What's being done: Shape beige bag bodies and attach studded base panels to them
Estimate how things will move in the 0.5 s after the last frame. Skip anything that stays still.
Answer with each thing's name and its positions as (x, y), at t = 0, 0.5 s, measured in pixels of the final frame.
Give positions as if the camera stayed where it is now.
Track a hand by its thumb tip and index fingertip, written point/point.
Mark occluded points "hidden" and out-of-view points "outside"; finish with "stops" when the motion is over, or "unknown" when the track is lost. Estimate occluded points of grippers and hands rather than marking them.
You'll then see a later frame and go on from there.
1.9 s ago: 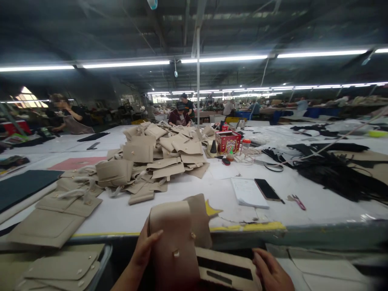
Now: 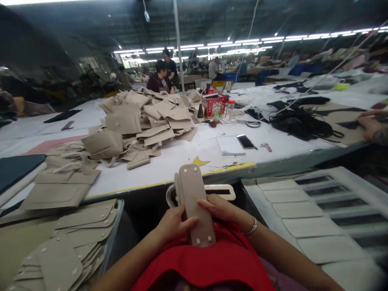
beige bag with studded base: (194, 202) (194, 193)
left hand: (196, 217)/(190, 217) (200, 223)/(193, 234)
right hand: (198, 201)/(196, 209) (203, 215)/(202, 228)

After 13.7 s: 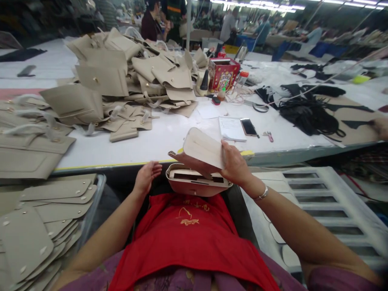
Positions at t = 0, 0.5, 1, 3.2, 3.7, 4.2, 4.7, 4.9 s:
beige bag body with clasp: (198, 186) (190, 186) (191, 187) (204, 181) (204, 185) (201, 185) stops
cream lining insert with oblong base: (202, 151) (191, 167) (188, 176) (207, 172) (203, 174) (200, 176) stops
left hand: (152, 160)/(158, 162) (166, 173)/(177, 172) (162, 167)/(174, 169) (192, 181)/(193, 178) (172, 172)/(169, 177) stops
right hand: (217, 165)/(222, 140) (205, 179)/(204, 156) (204, 184)/(197, 168) unknown

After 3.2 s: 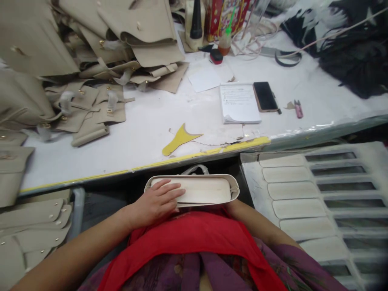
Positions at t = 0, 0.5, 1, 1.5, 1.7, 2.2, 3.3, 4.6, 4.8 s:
beige bag body with clasp: (194, 202) (195, 208) (190, 206) (190, 205) (188, 203) (189, 206) (190, 205) (186, 194) (186, 194)
cream lining insert with oblong base: (197, 190) (194, 188) (190, 190) (189, 191) (189, 191) (190, 192) (192, 192) (183, 191) (182, 191)
left hand: (175, 209)/(178, 202) (151, 190)/(149, 196) (152, 190)/(151, 197) (152, 190)/(150, 197) (153, 189)/(151, 196) (150, 187)/(148, 197) (147, 185)/(149, 194) (213, 209)/(222, 196) (213, 211)/(222, 195)

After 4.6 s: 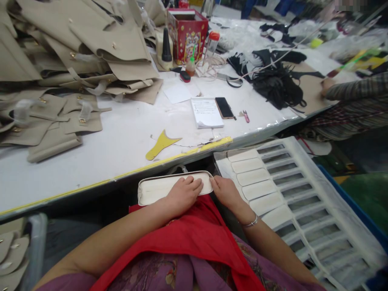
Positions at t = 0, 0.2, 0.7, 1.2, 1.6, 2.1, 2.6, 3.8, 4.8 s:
cream lining insert with oblong base: (170, 188) (169, 188) (169, 187) (172, 184) (175, 187) (174, 188) (177, 186) stops
left hand: (198, 197)/(203, 184) (198, 198)/(203, 184) (198, 204)/(202, 183) (198, 211)/(202, 183) (139, 182)/(138, 173) (160, 178)/(171, 174) (143, 179)/(146, 180) (148, 182)/(154, 180) (150, 189)/(153, 184)
right hand: (211, 178)/(213, 186) (209, 179)/(212, 186) (209, 177)/(212, 182) (203, 180)/(211, 182) (200, 177)/(201, 166) (200, 173)/(195, 170) (195, 172)/(190, 171) (201, 171)/(196, 173) (201, 176)/(195, 175)

